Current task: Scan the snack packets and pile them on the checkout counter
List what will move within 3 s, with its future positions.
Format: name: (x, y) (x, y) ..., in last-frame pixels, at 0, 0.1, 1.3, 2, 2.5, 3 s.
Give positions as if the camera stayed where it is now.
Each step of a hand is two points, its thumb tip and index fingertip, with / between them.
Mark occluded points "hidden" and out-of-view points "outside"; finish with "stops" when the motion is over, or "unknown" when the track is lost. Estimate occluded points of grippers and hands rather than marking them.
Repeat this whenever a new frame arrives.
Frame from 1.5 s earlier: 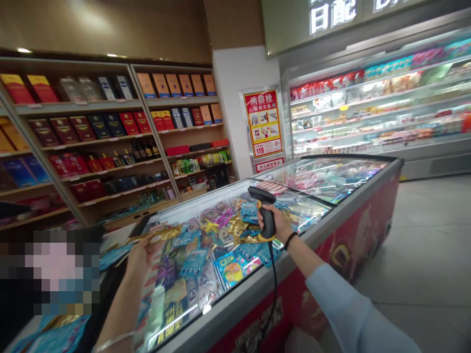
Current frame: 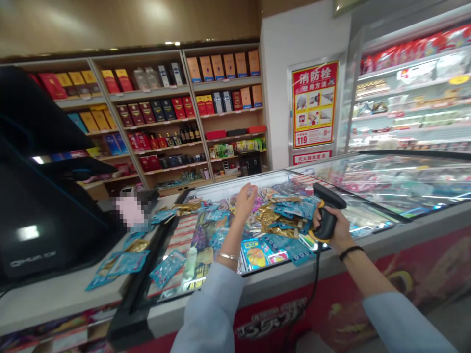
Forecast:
black and yellow barcode scanner: (327, 213) (323, 211) (219, 223) stops
gold snack packet: (138, 246) (138, 246) hidden (110, 272) (161, 224) hidden
left hand: (254, 189)/(256, 188) (245, 187)/(246, 186) (149, 239)/(139, 242) (126, 241)/(128, 240) (150, 224)/(141, 217) unknown
right hand: (324, 208)/(319, 208) (319, 205)/(314, 205) (214, 218)/(215, 221) (216, 216)/(218, 217) stops

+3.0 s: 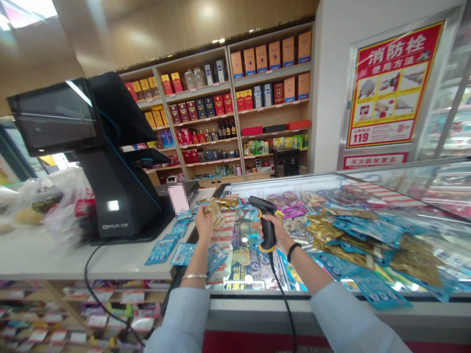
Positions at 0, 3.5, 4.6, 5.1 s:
black and yellow barcode scanner: (267, 225) (455, 269) (454, 251) (421, 229)
right hand: (262, 216)/(263, 221) (455, 253)/(437, 259) (455, 240)/(437, 239) (418, 221)/(404, 219)

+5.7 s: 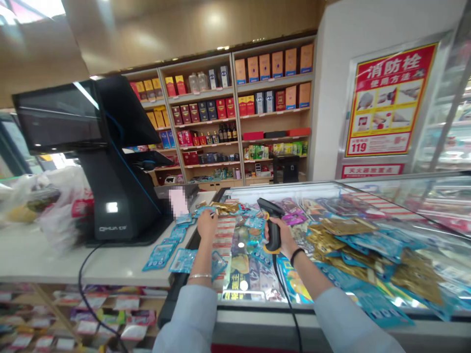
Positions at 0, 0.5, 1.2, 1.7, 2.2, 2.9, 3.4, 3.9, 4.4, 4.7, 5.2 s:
black and yellow barcode scanner: (273, 227) (269, 228) (269, 226) (270, 227) (269, 228) (267, 231) (268, 232) (268, 232) (274, 232) (317, 237) (442, 256)
blue snack packet: (205, 210) (204, 210) (207, 210) (206, 211) (211, 200) (218, 195) (217, 195) (220, 199) (227, 210) (246, 212) (339, 220)
left hand: (213, 212)/(212, 210) (212, 221)/(210, 217) (211, 215)/(209, 218) (209, 218)/(205, 221) (209, 207)/(209, 210) (216, 203)/(214, 206) (214, 203)/(212, 207) (216, 205)/(214, 208) (221, 209)/(220, 212) (239, 208)/(234, 212) (330, 215)/(326, 212)
right hand: (267, 217)/(266, 223) (265, 221)/(264, 226) (265, 220)/(265, 226) (267, 219)/(266, 227) (262, 220)/(263, 224) (262, 221)/(261, 224) (261, 222)/(261, 224) (262, 222)/(262, 226) (270, 222)/(268, 226) (312, 224)/(310, 235) (439, 243)/(424, 243)

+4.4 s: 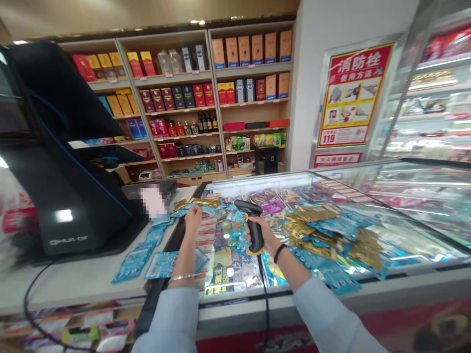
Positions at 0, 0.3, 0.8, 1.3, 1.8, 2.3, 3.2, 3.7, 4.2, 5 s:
black and yellow barcode scanner: (254, 227) (293, 230) (387, 236) (387, 240) (381, 240) (281, 217) (244, 231) (247, 227) (245, 227) (242, 227)
blue snack packet: (208, 208) (228, 209) (312, 209) (319, 211) stops
left hand: (202, 208)/(200, 211) (219, 206)/(215, 210) (304, 206)/(301, 204) (318, 209)/(315, 207) (292, 200)/(292, 199) (205, 210)/(207, 208) (178, 217)/(174, 215) (179, 215)/(178, 221) (173, 207)/(174, 200) (180, 206)/(185, 196)
right hand: (250, 218)/(248, 223) (288, 218)/(286, 228) (386, 226)/(375, 226) (385, 231)/(378, 240) (376, 228)/(369, 230) (276, 209)/(276, 219) (238, 219)/(239, 224) (239, 218)/(240, 224) (238, 218)/(240, 223) (233, 230)/(238, 231)

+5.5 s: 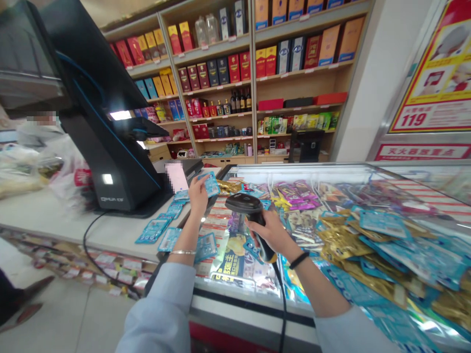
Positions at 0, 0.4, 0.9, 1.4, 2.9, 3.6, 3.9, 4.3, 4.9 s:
black and yellow barcode scanner: (256, 225) (258, 224) (274, 215) (461, 242) outside outside outside outside (316, 223)
blue snack packet: (210, 184) (223, 195) (230, 197) hidden (374, 221) stops
left hand: (202, 183)/(209, 175) (217, 190)/(224, 186) (227, 194)/(229, 189) unknown
right hand: (244, 223)/(251, 225) (248, 215)/(251, 218) (270, 206)/(268, 207) (469, 227)/(440, 226) outside outside outside outside (311, 211)/(310, 217)

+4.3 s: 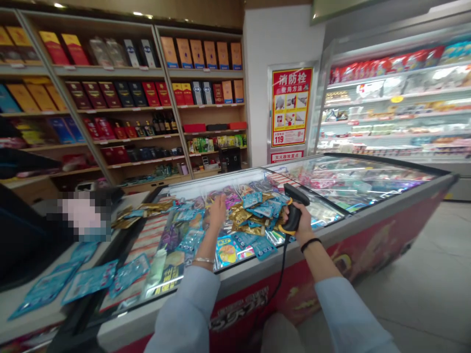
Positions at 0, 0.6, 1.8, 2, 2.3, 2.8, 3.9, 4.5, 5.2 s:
black and yellow barcode scanner: (294, 210) (217, 209) (204, 216) (205, 215) (206, 215) (209, 213) (207, 212) (197, 218) (197, 219)
blue snack packet: hidden (185, 216) (185, 216) (185, 216) (185, 216) (185, 216) (184, 208) (162, 202) (160, 203)
left hand: (224, 196)/(228, 199) (159, 210)/(164, 211) (173, 219)/(175, 220) (179, 220)/(176, 221) (176, 222)/(178, 219) (192, 219)/(177, 218) (187, 216)/(181, 203) (162, 212)/(164, 205) (159, 213)/(161, 205)
right hand: (294, 204)/(291, 206) (213, 202)/(214, 207) (198, 209)/(199, 212) (200, 209)/(200, 212) (202, 209)/(203, 213) (206, 206)/(206, 211) (203, 204)/(204, 212) (192, 211)/(194, 216) (192, 213)/(194, 217)

